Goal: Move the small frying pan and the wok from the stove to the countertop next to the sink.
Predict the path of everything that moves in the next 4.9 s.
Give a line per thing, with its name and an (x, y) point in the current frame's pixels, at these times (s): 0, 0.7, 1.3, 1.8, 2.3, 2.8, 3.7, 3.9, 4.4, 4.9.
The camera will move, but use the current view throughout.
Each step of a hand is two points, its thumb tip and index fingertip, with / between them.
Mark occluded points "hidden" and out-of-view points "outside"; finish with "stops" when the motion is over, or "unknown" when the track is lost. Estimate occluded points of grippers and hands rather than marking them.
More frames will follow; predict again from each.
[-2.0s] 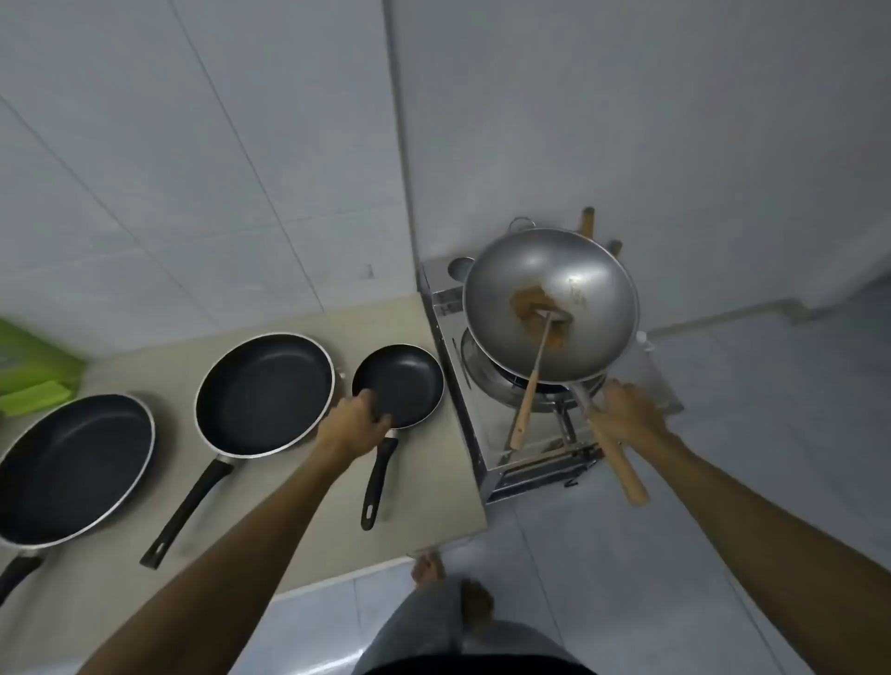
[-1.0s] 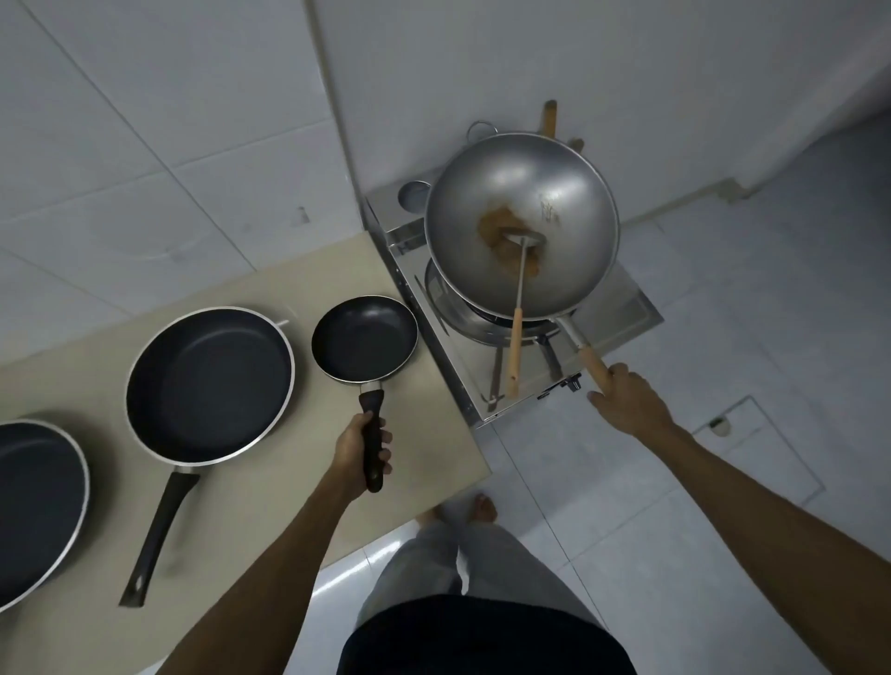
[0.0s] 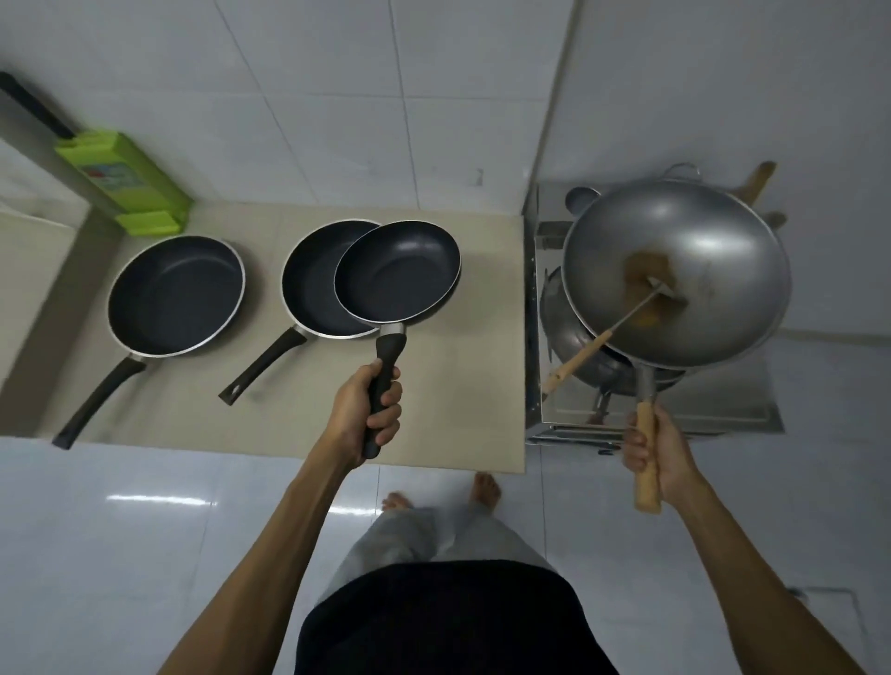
small black frying pan: (397, 274) outside outside outside outside outside outside outside outside outside
steel wok with wooden handle: (675, 276) (341, 267) outside outside outside outside outside outside outside outside
metal spatula with wooden handle: (610, 331) (313, 358) outside outside outside outside outside outside outside outside
left hand: (381, 363)/(396, 378) outside outside outside outside outside outside outside outside outside
right hand: (650, 403)/(633, 425) (366, 431)/(347, 471) outside/(1, 407) outside outside outside outside outside outside outside

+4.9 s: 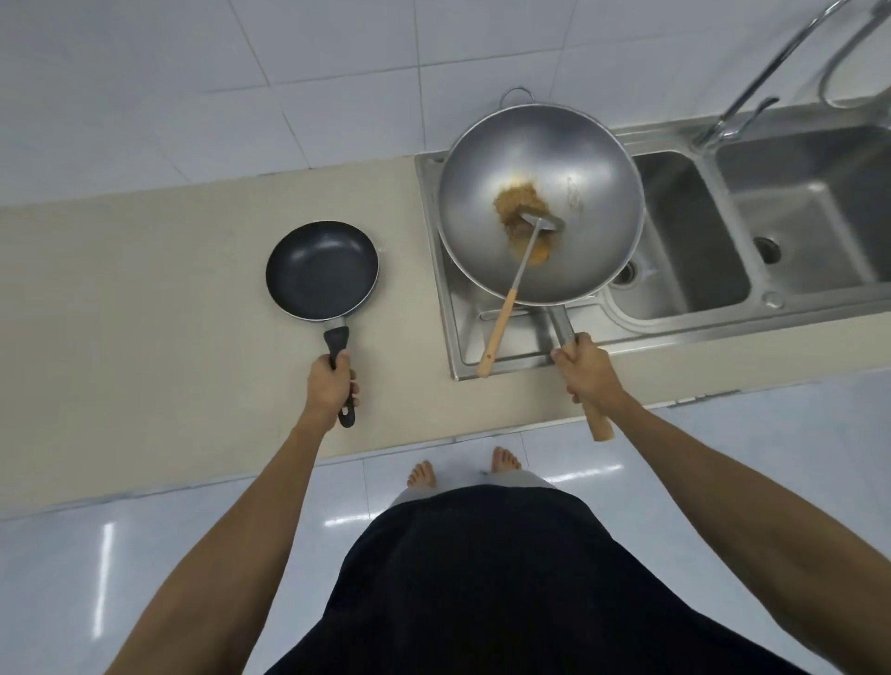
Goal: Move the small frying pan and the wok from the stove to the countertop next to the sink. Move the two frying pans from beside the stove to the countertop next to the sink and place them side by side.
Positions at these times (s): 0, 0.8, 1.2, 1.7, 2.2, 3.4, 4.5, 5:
steel wok with wooden handle: (540, 205) (550, 220) stops
metal spatula with wooden handle: (514, 288) (504, 249) stops
left hand: (344, 354)/(350, 368) (449, 316)/(426, 287) (754, 297)/(727, 252) outside outside outside outside outside
right hand: (556, 347)/(569, 353) (642, 328)/(658, 334) outside outside outside outside outside outside

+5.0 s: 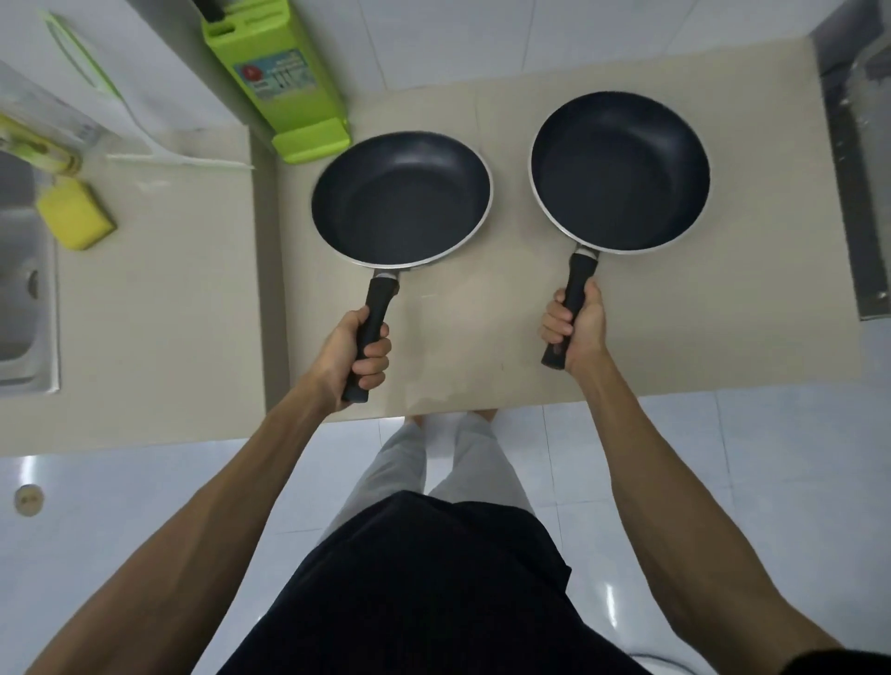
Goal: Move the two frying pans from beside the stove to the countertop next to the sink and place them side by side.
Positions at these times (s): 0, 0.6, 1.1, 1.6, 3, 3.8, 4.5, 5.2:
large black frying pan with silver rim: (402, 200) (234, 158) outside outside outside outside outside outside
deep black frying pan with silver rim: (620, 173) (568, 125) (168, 169) outside outside outside outside outside
left hand: (369, 312)/(380, 335) (226, 363)/(252, 393) outside outside outside outside outside outside
right hand: (588, 280)/(561, 301) (554, 285)/(527, 327) (194, 400)/(176, 460) outside outside outside outside outside

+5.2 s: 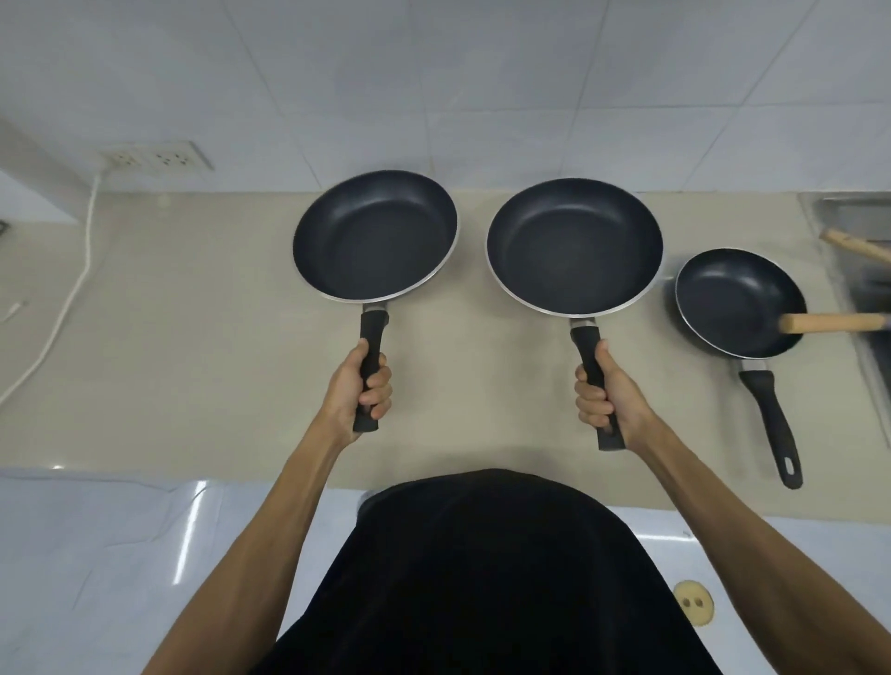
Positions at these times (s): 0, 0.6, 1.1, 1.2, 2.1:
large black frying pan with silver rim: (376, 237) (400, 227) (413, 235) (413, 236) (417, 247)
left hand: (366, 343)/(380, 366) (374, 328)/(385, 351) (387, 335)/(399, 358) (389, 336)/(400, 360) (411, 389)/(403, 378)
right hand: (600, 339)/(588, 379) (591, 336)/(576, 373) (590, 342)/(575, 378) (588, 344)/(574, 381) (563, 398)/(574, 402)

